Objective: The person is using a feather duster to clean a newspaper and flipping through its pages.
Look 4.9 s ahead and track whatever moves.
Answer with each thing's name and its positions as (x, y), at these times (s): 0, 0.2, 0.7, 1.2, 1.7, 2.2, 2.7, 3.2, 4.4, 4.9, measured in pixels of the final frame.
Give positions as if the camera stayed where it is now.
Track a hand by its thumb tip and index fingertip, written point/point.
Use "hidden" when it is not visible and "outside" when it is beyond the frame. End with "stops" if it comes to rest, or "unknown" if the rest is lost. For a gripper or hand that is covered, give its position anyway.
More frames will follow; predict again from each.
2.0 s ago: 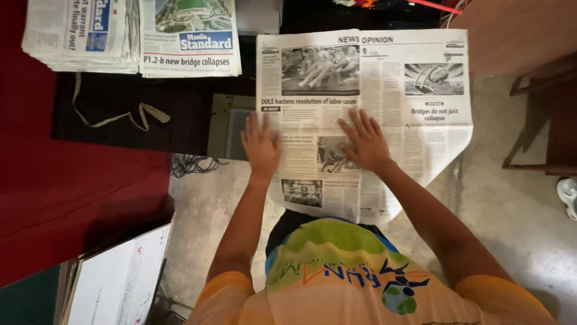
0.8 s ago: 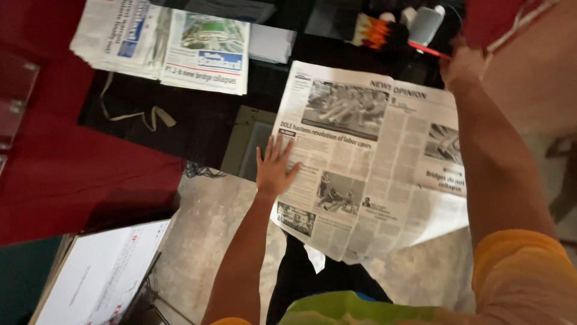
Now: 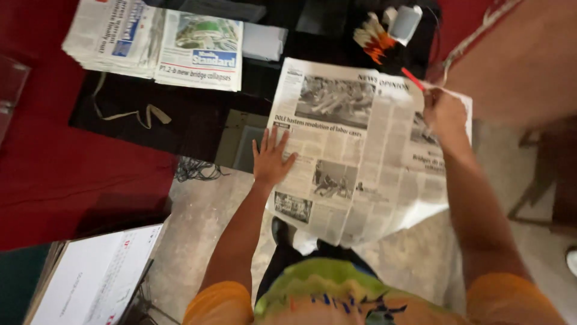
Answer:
multicolored feather duster with red handle: (383, 49) (390, 95) (300, 134) (332, 150) (310, 119) (288, 146) (267, 155) (251, 172) (271, 202) (297, 192)
left hand: (296, 155)/(287, 132) (296, 152)/(287, 130) (322, 172)/(321, 176) (321, 176)/(327, 159) (293, 160)/(295, 160) (273, 182)/(276, 183) (255, 192)/(262, 177) (249, 212)/(251, 211) (252, 222)/(254, 221) (270, 210)/(276, 205)
right hand: (425, 98)/(428, 99) (424, 157)/(421, 158) (315, 188)/(318, 171) (344, 162)/(354, 146) (347, 162)/(353, 139) (347, 159)/(357, 138) (351, 161)/(355, 139) (363, 159)/(360, 143) (362, 157)/(359, 140) (360, 159)/(359, 145)

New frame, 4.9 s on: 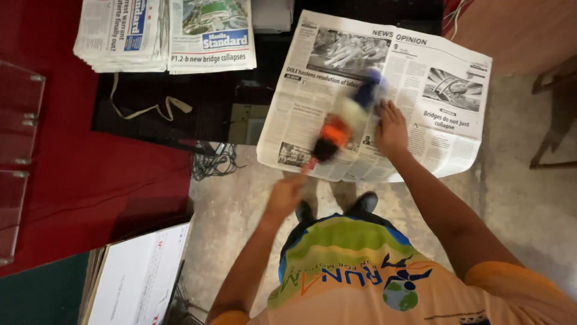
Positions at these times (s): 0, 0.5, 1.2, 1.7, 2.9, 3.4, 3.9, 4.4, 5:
open newspaper: (376, 108) (373, 116) (369, 117) (366, 119) (362, 116) (366, 114) (334, 113) (333, 109) (361, 113)
multicolored feather duster with red handle: (334, 135) (334, 112) (321, 90) (346, 89) (344, 90) (359, 86) (379, 87) (382, 75) (451, 58)
left hand: (297, 184)/(302, 179) (300, 162)/(305, 156) (298, 135)/(302, 123) (315, 130)/(317, 130) (323, 147)/(323, 130) (350, 142)/(349, 135) (317, 125)/(308, 103) (320, 123)/(311, 102) (344, 126)/(337, 104)
right hand: (380, 124)/(378, 109) (381, 127)/(377, 110) (379, 130)/(374, 113) (372, 130)/(367, 114) (365, 130)/(361, 116) (351, 123)/(357, 123) (386, 129)/(386, 123) (402, 113)/(399, 106) (450, 99)/(446, 94)

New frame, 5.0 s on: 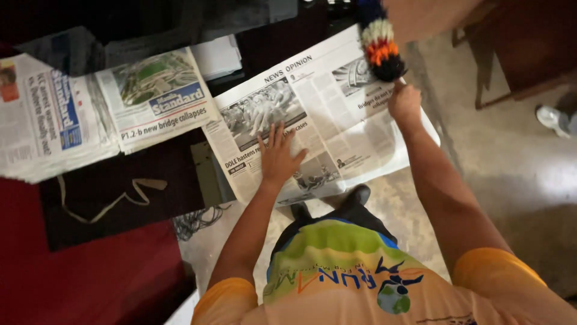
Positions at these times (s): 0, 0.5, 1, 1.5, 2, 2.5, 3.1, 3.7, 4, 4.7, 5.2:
open newspaper: (318, 131) (324, 133) (319, 129) (320, 128) (321, 128) (322, 126) (321, 128) (323, 128) (330, 133) (323, 130) (316, 134)
multicolored feather duster with red handle: (384, 54) (380, 110) (396, 131) (450, 139) (458, 150) (463, 129) (432, 97) (396, 81) (336, 131) (386, 65) (400, 114)
left hand: (306, 150)/(292, 130) (309, 145)/(291, 128) (304, 137)/(282, 125) (310, 140)/(306, 122) (310, 140)/(305, 123) (310, 139)/(306, 122) (310, 139)/(306, 122) (311, 141)/(309, 123) (312, 149)/(312, 127) (310, 146)/(300, 125) (313, 149)/(299, 124)
right hand: (396, 92)/(391, 88) (403, 143)/(401, 136) (416, 163)/(412, 157) (453, 177)/(452, 169) (457, 186)/(456, 188) (470, 163)/(469, 158) (445, 136)/(442, 125) (413, 126)/(410, 115) (374, 158)/(367, 146) (403, 104)/(403, 108) (413, 158)/(412, 158)

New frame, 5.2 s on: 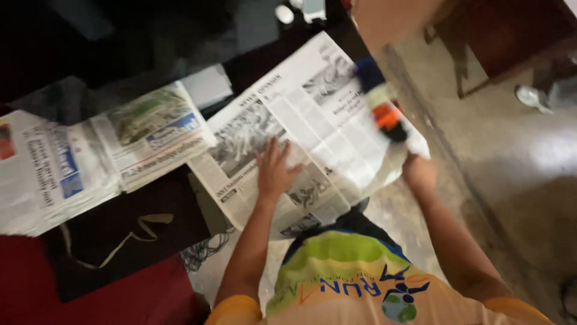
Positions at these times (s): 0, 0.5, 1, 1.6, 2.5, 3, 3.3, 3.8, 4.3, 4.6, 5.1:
open newspaper: (302, 152) (315, 146) (313, 147) (310, 152) (302, 154) (288, 166) (288, 166) (269, 187) (264, 192) (257, 204) (247, 213)
multicolored feather duster with red handle: (386, 116) (415, 161) (467, 156) (432, 116) (413, 85) (435, 109) (412, 107) (386, 146) (386, 151) (386, 145) (380, 146)
left hand: (304, 165)/(287, 142) (304, 155)/(283, 136) (303, 156)/(283, 137) (302, 160)/(286, 137) (301, 168)/(290, 141) (326, 178)/(322, 163) (360, 225)/(357, 225) (286, 234)/(279, 230) (281, 239)/(273, 231) (284, 258)/(257, 256) (278, 279)/(241, 298)
right hand: (407, 158)/(406, 157) (426, 203)/(423, 198) (452, 200)/(450, 193) (437, 163)/(435, 155) (422, 120)/(420, 113) (409, 145)/(406, 140) (412, 145)/(410, 148) (372, 195)/(382, 181) (370, 198)/(382, 191) (367, 201)/(381, 190) (365, 199)/(376, 193)

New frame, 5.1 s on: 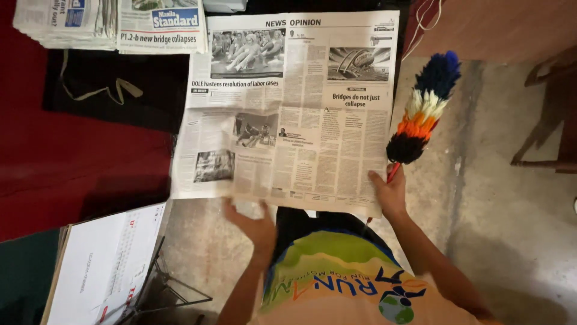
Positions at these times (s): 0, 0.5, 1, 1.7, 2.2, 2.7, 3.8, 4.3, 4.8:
open newspaper: (280, 107) (275, 113) (278, 121) (274, 117) (268, 114) (268, 114) (277, 115) stops
multicolored feather duster with red handle: (416, 129) (413, 125) (411, 121) (406, 116) (407, 115) (406, 114) (409, 112) stops
left hand: (259, 198)/(219, 197) (346, 206)/(359, 196) (350, 201)/(358, 193) (346, 173)/(346, 165) (347, 173)/(344, 159) (338, 168)/(341, 158) (356, 160)/(358, 146) (345, 144)/(342, 148) (329, 142)/(328, 139)
right hand: (372, 172)/(385, 171) (371, 168)/(380, 165) (384, 161)/(387, 166) (377, 164)/(393, 165) (372, 164)/(393, 162) (371, 163)/(391, 161) (367, 161)/(388, 162) (367, 159)/(384, 159) (374, 160)/(387, 158)

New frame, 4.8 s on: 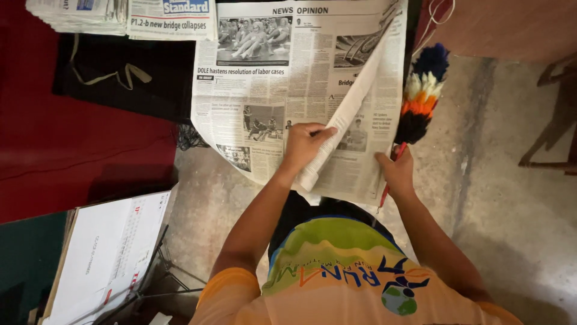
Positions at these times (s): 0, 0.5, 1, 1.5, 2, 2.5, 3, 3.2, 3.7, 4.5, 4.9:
open newspaper: (289, 98) (313, 106) (303, 118) (303, 121) (313, 110) (321, 91) (325, 92) (326, 95) (335, 95) (325, 96) (321, 93)
multicolored feather duster with red handle: (418, 108) (445, 114) (456, 120) (449, 116) (459, 126) (464, 114) (472, 119) (479, 122) (485, 128) (480, 121) (502, 102)
left hand: (334, 132)/(333, 129) (237, 135)/(239, 136) (213, 171)/(216, 174) (221, 146)/(215, 141) (224, 107)/(211, 97) (235, 91)/(227, 75) (253, 94)/(243, 74) (248, 94)/(222, 80) (239, 98)/(241, 84) (229, 144)/(226, 132) (227, 140)/(202, 122)
right hand: (377, 153)/(391, 152) (400, 158)/(415, 156) (406, 163)/(418, 157) (411, 164)/(423, 161) (415, 168)/(428, 165) (419, 152)/(431, 153) (422, 153)/(435, 154) (425, 156)/(435, 153) (432, 158)/(447, 161) (429, 154)/(438, 161) (461, 147)/(451, 145)

